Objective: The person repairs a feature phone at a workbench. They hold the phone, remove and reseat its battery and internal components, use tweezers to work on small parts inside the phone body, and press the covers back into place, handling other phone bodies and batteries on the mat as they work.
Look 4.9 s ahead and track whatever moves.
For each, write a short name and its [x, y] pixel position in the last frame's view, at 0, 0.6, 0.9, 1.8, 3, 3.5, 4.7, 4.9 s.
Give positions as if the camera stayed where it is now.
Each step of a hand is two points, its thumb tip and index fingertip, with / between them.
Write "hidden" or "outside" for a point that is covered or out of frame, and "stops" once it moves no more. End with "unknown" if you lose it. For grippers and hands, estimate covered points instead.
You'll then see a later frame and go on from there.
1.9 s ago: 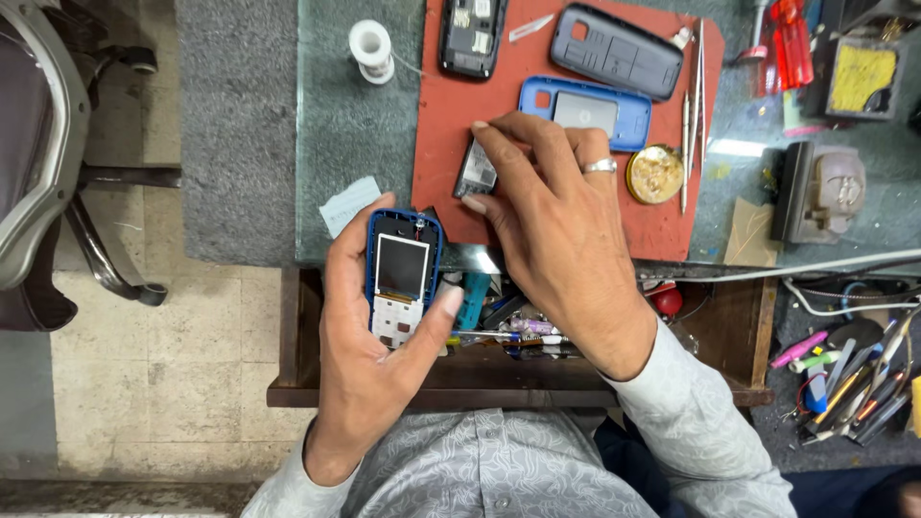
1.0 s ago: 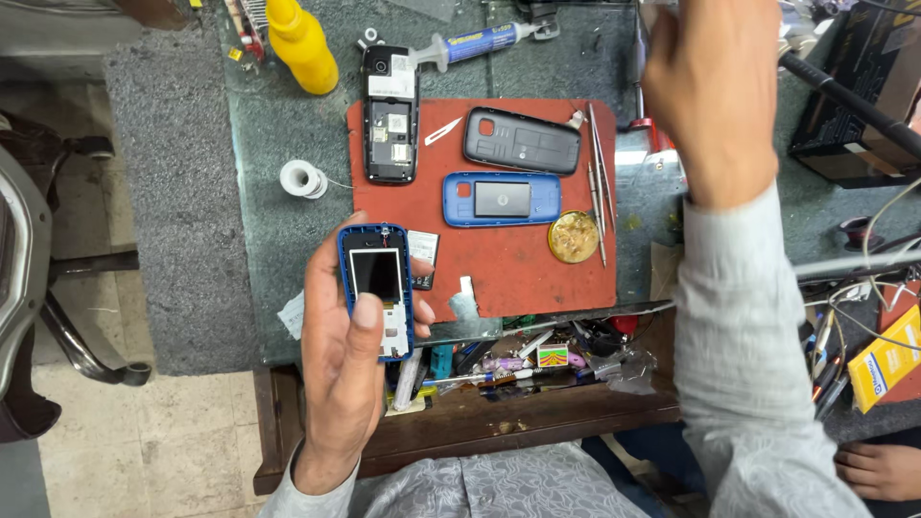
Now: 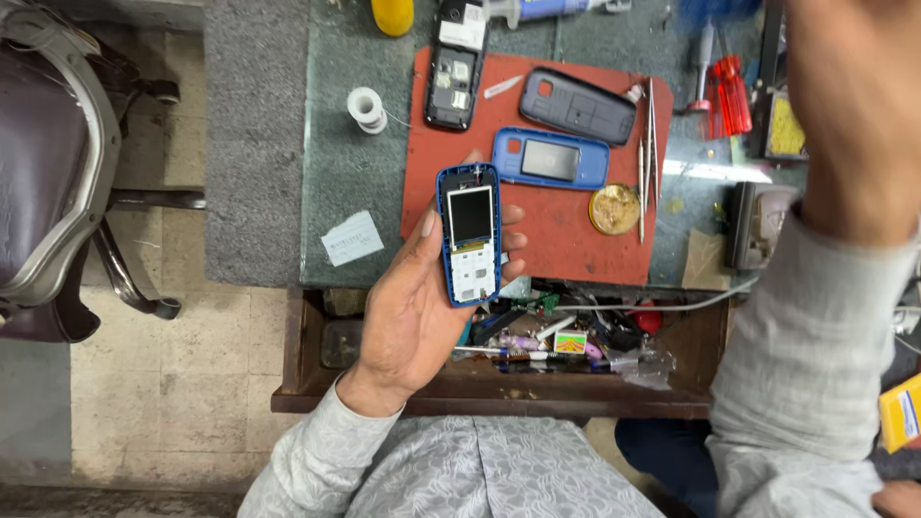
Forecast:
blue feature phone body: [471, 236] [565, 403] [623, 506] [520, 263] [535, 270] [541, 278] [547, 284] [548, 282]
blue front cover with keypad: hidden [707, 209] [686, 220] [576, 258] [726, 251] [544, 275] [549, 281] [550, 281]
left hand: [426, 217]/[472, 167] outside outside [490, 245]/[543, 227] [498, 243]/[559, 249] [498, 246]/[547, 234] [509, 255]/[562, 244] [516, 260]/[564, 239]

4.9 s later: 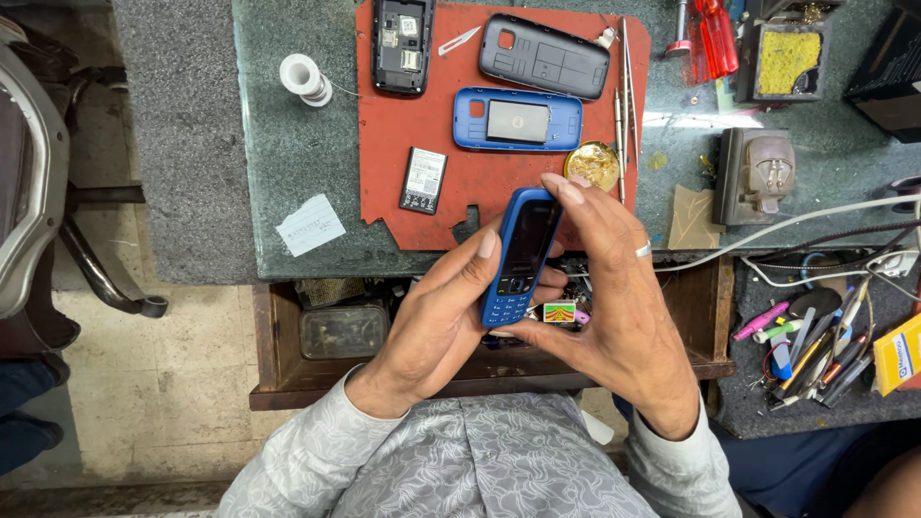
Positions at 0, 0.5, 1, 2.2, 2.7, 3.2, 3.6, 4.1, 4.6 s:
blue feature phone body: [520, 259] [542, 278] [539, 284] [524, 288] [498, 287] [508, 279] [498, 276] [483, 294] [324, 232]
blue front cover with keypad: [522, 258] [543, 283] [538, 294] [523, 282] [498, 294] [508, 286] [498, 283] [475, 281] hidden
left hand: [484, 238]/[537, 210] [520, 286]/[542, 257] [532, 306]/[522, 269] [495, 316]/[517, 280] [464, 282]/[484, 265] [452, 277]/[476, 250] [440, 268]/[455, 242] [489, 329]/[483, 282] [265, 259]/[319, 201]
right hand: [503, 328]/[564, 190] [560, 289]/[557, 253] [570, 278]/[573, 269] [586, 252]/[568, 244] [526, 298]/[523, 266] [541, 295]/[556, 244] [547, 281]/[550, 255] [532, 279]/[527, 237] [443, 201]/[441, 139]

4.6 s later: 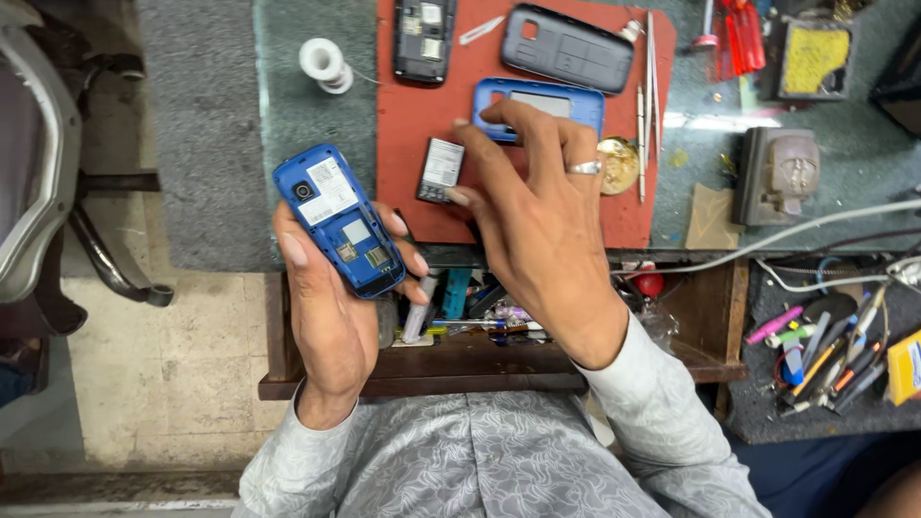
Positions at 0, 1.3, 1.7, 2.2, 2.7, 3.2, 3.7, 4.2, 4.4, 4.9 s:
blue feature phone body: [340, 222] [458, 250] [469, 244] [434, 237] [410, 235] [407, 204] [416, 210] [427, 218] [425, 220] [414, 223]
black phone battery with white label: [440, 171] [468, 258] [478, 264] [437, 266] [425, 269] [431, 231] [434, 212] [439, 218] [440, 221] [437, 228]
white charging cable: [763, 243] [763, 243] [763, 243] [763, 243] [763, 243] [737, 266] [715, 283] [749, 302] [746, 300] [744, 279]
left hand: [282, 246]/[335, 190] [423, 235]/[481, 208] [429, 242]/[487, 212] [429, 227]/[445, 217] [413, 232]/[424, 214] [365, 208]/[421, 154] [369, 206]/[366, 121] [378, 215]/[385, 140] [380, 219]/[378, 139] [390, 241]/[350, 145]
right hand: [460, 194]/[462, 130] [498, 252]/[484, 222] [476, 286]/[476, 230] [672, 236]/[668, 222] [585, 296]/[570, 283] [591, 306]/[585, 295] [573, 321]/[547, 292] [523, 295]/[532, 273] stops

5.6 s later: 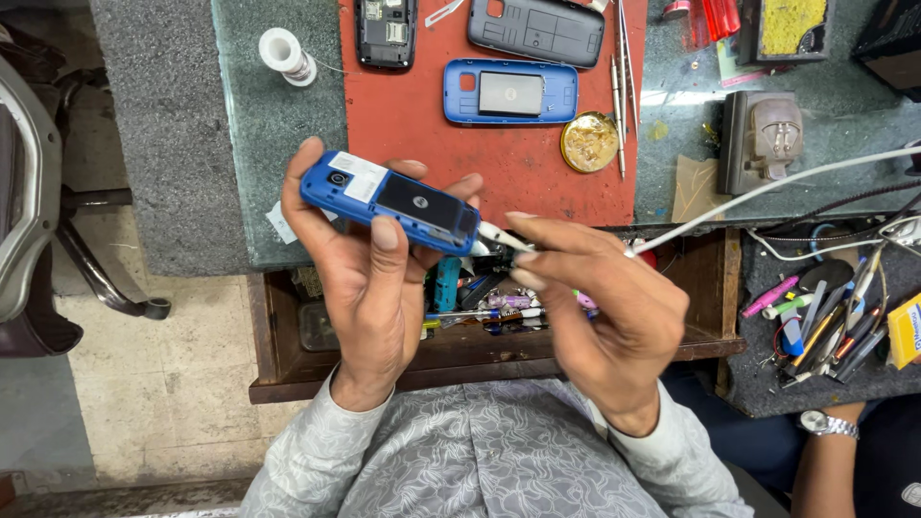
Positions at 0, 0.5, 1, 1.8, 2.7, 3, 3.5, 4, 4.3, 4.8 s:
blue feature phone body: [391, 203] [399, 206] [410, 209] [448, 201] [469, 190] [471, 186] [463, 172] stops
blue front cover with keypad: [386, 223] [389, 215] [402, 216] [439, 214] hidden hidden hidden hidden hidden hidden
black phone battery with white label: [420, 203] [430, 210] [443, 212] [483, 205] [492, 193] [492, 189] [503, 183] [516, 175] stops
white charging cable: [734, 203] [726, 207] [738, 201] [772, 208] stops
thin metal screwdriver: [617, 117] [617, 117] [617, 117] [617, 117] [613, 109] [647, 144] [659, 182] [634, 199] [633, 207] [618, 236]
left hand: [383, 222]/[316, 143] [421, 223]/[332, 156] [445, 227]/[344, 159] [476, 228]/[399, 152] [491, 227]/[438, 129] [491, 219]/[444, 150] [569, 241]/[556, 193] [537, 226]/[534, 208] [525, 228]/[523, 211] [516, 224]/[518, 204]
right hand: [536, 270]/[534, 261] [522, 257]/[523, 214] [517, 243]/[525, 227] [616, 311]/[636, 249] [624, 160]/[646, 134] [645, 165]/[662, 134] [630, 215]/[634, 192] [582, 227]/[593, 204] [573, 228]/[580, 211] [567, 235]/[562, 223]

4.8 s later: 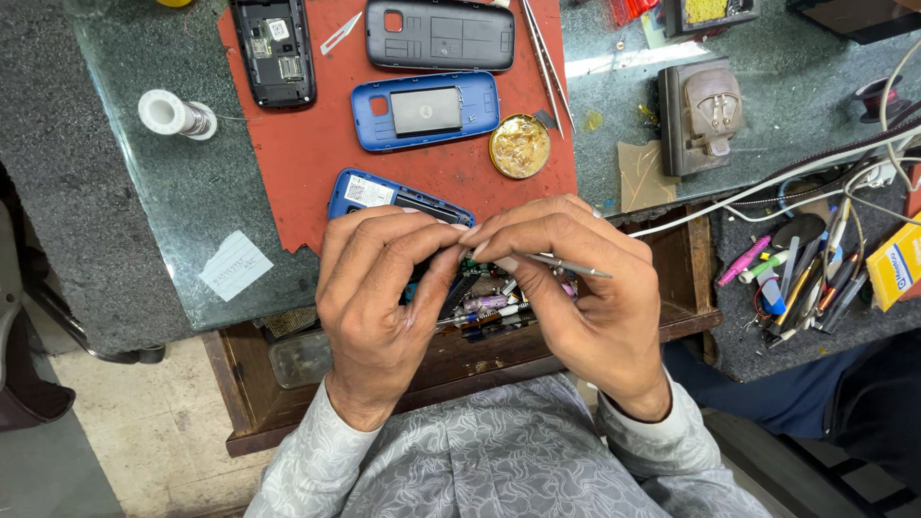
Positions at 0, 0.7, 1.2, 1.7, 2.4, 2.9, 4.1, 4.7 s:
blue feature phone body: [397, 201] [397, 201] [397, 201] [397, 201] [397, 201] [397, 201] [410, 221] [407, 211]
black phone battery with white label: [427, 207] [427, 207] [427, 207] [427, 207] [427, 207] [427, 207] [399, 236] [385, 222]
dark grey phone battery: [426, 111] [426, 111] [426, 111] [422, 110] [402, 111] stops
thin metal screwdriver: [547, 260] [539, 231] [553, 183] [588, 138] [525, 116] [543, 150] [470, 197] [405, 178]
left hand: [456, 249]/[449, 233] [479, 275]/[465, 260] [467, 255]/[445, 234] [462, 189]/[434, 123] [455, 205]/[411, 148] [459, 189]/[436, 150] [449, 235]/[411, 182] [426, 259]/[379, 178]
right hand: [503, 259]/[491, 252] [534, 253]/[538, 224] [546, 218]/[545, 167] [551, 124]/[550, 89] [528, 116]/[531, 108] [549, 141]/[558, 137] [474, 191]/[476, 164] [439, 173]/[426, 121]

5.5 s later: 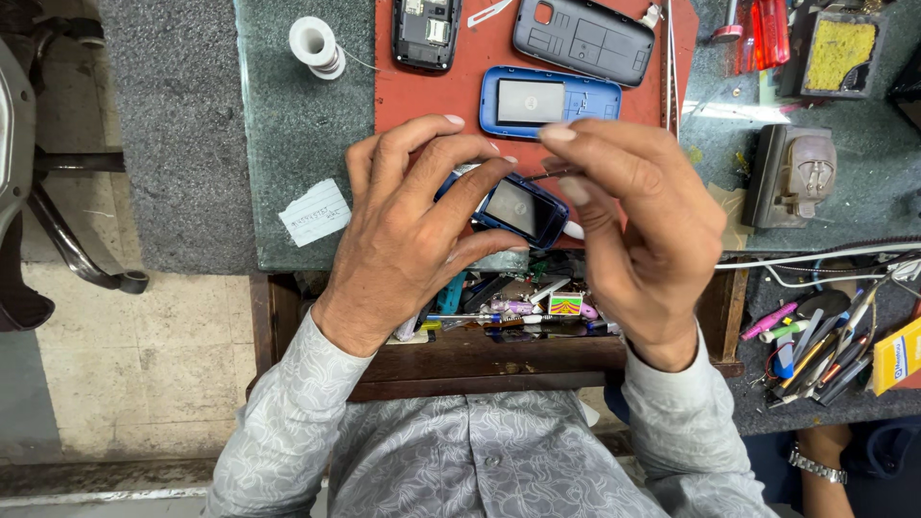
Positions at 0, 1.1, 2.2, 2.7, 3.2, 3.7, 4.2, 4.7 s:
thin metal screwdriver: [554, 174] hidden hidden [656, 109] [657, 113] [578, 183] [575, 188] [578, 190]
left hand: [519, 255]/[500, 169] [517, 251]/[500, 167] [519, 253]/[501, 164] [519, 254]/[502, 165] [519, 254]/[502, 164] [508, 219]/[487, 172] [493, 203]/[484, 183] [493, 198]/[484, 188]
right hand: [568, 173]/[564, 141] [557, 183]/[544, 172] [556, 177]/[550, 171] [650, 101]/[697, 90] [647, 109]/[711, 97] [578, 177]/[642, 159] [574, 183]/[637, 166] [575, 187]/[638, 168]

